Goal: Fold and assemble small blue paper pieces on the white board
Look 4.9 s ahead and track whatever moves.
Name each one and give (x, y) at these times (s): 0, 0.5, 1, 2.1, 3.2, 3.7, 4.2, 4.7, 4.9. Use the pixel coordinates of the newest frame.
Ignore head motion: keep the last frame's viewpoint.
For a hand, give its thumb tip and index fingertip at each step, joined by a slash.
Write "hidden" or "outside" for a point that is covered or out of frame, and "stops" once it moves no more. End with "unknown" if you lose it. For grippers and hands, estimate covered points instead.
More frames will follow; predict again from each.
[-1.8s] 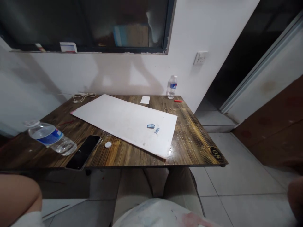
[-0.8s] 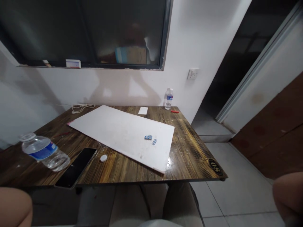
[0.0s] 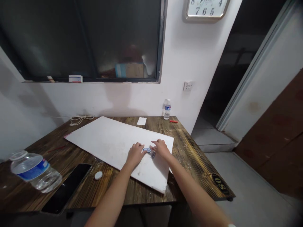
stack of blue paper pieces: (147, 151) (146, 149) (145, 144) (147, 147) (146, 147) (148, 147) (148, 146) (147, 146) (146, 146)
left hand: (146, 150)/(145, 146) (147, 150)/(147, 150) (148, 144)/(151, 144) (150, 148)/(151, 148) (150, 148)/(150, 148) (151, 149)/(152, 148) (152, 149)/(152, 148) (151, 148)/(150, 149) (151, 147)/(149, 148)
right hand: (151, 147)/(151, 143) (149, 150)/(148, 150) (148, 145)/(150, 149) (150, 146)/(153, 148) (150, 147)/(150, 147) (151, 147)/(152, 146) stops

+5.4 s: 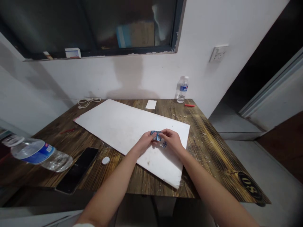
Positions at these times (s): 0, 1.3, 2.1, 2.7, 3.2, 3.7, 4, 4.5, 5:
stack of blue paper pieces: (155, 134) (146, 131) (152, 132) (144, 136) (144, 136) (150, 136) (150, 135) (151, 134) (149, 132)
small blue paper piece: (164, 144) (164, 144) (164, 144) (163, 146) (163, 145) (162, 139) (163, 132) (159, 133) (159, 135)
left hand: (159, 133)/(158, 135) (144, 127)/(145, 126) (154, 134)/(156, 129) (146, 128)/(146, 129) (147, 128)/(146, 131) (155, 133)/(153, 133) stops
right hand: (159, 134)/(159, 134) (164, 132)/(163, 136) (159, 134)/(157, 134) (164, 148)/(162, 142) (164, 145)/(163, 142) (162, 139)/(162, 137) (163, 132)/(164, 133) (161, 133)/(160, 134) (158, 134)/(159, 134)

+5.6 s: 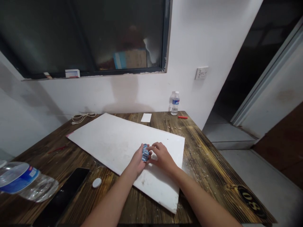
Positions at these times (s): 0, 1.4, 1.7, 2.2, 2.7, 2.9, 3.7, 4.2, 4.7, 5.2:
stack of blue paper pieces: (145, 153) (143, 147) (141, 146) (141, 145) (142, 145) (144, 145) (146, 148) (149, 151) (152, 151) (148, 149)
small blue paper piece: hidden (151, 173) (151, 174) (157, 146) (158, 148) (159, 148) hidden hidden hidden hidden
left hand: (144, 144)/(148, 146) (146, 147)/(146, 143) (146, 145)/(145, 143) (148, 144)/(144, 145) (146, 144)/(144, 145) (148, 145)/(146, 146) (149, 146)/(150, 146) (157, 152)/(154, 154) (158, 152)/(157, 152) (152, 148)/(152, 146)
right hand: (148, 160)/(146, 149) (152, 179)/(146, 163) (152, 178)/(149, 170) (159, 146)/(160, 146) (160, 148)/(160, 149) (160, 145)/(162, 148) (162, 145)/(161, 143) (154, 150)/(155, 150) (156, 150)/(155, 150) (162, 143)/(163, 145)

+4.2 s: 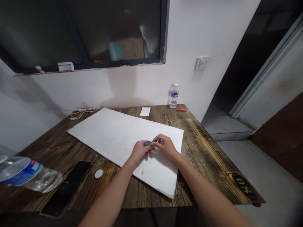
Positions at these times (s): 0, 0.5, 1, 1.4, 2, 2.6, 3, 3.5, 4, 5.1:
left hand: (155, 144)/(153, 146) (156, 144)/(155, 144) (151, 140)/(151, 138) (151, 141)/(149, 141) (150, 140)/(147, 140) (154, 144)/(153, 142) (151, 141)/(149, 140) (149, 141)/(147, 138) (153, 143)/(152, 140) (152, 142)/(149, 139)
right hand: (153, 142)/(153, 142) (154, 142)/(154, 142) (160, 136)/(161, 137) (159, 138)/(161, 137) (158, 144)/(155, 145) (157, 140)/(156, 141) (155, 141)/(156, 139) (160, 140)/(159, 142) (155, 140)/(156, 143) (156, 140)/(157, 135)

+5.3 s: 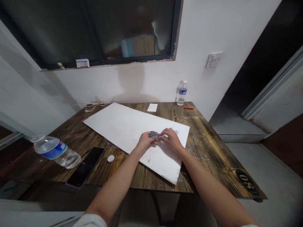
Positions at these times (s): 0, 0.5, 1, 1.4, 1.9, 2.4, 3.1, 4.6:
left hand: (160, 136)/(158, 134) (154, 132)/(153, 130) (157, 134)/(156, 133) (159, 137)/(157, 134) (157, 134)/(152, 131) (156, 133)/(153, 130) (154, 132)/(152, 130) (156, 133)/(153, 131)
right hand: (159, 136)/(159, 137) (162, 134)/(162, 129) (161, 134)/(161, 130) (161, 133)/(161, 135) (161, 135)/(162, 135) (161, 136)/(163, 138) (162, 133)/(161, 137) (163, 132)/(163, 134)

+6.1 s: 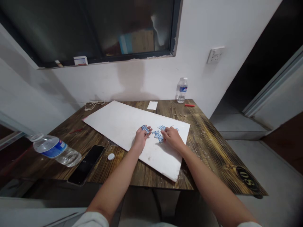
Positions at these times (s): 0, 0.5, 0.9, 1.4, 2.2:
stack of blue paper pieces: (145, 129) (152, 130) (151, 131) (152, 131) (154, 131)
left hand: (148, 132)/(147, 126) (157, 132)/(155, 130) (153, 129)/(153, 128) (157, 132)/(155, 129) (159, 133)/(156, 130)
right hand: (161, 131)/(164, 142) (159, 132)/(160, 132) (160, 131)/(161, 135) (158, 133)/(160, 132) (158, 134)/(159, 134)

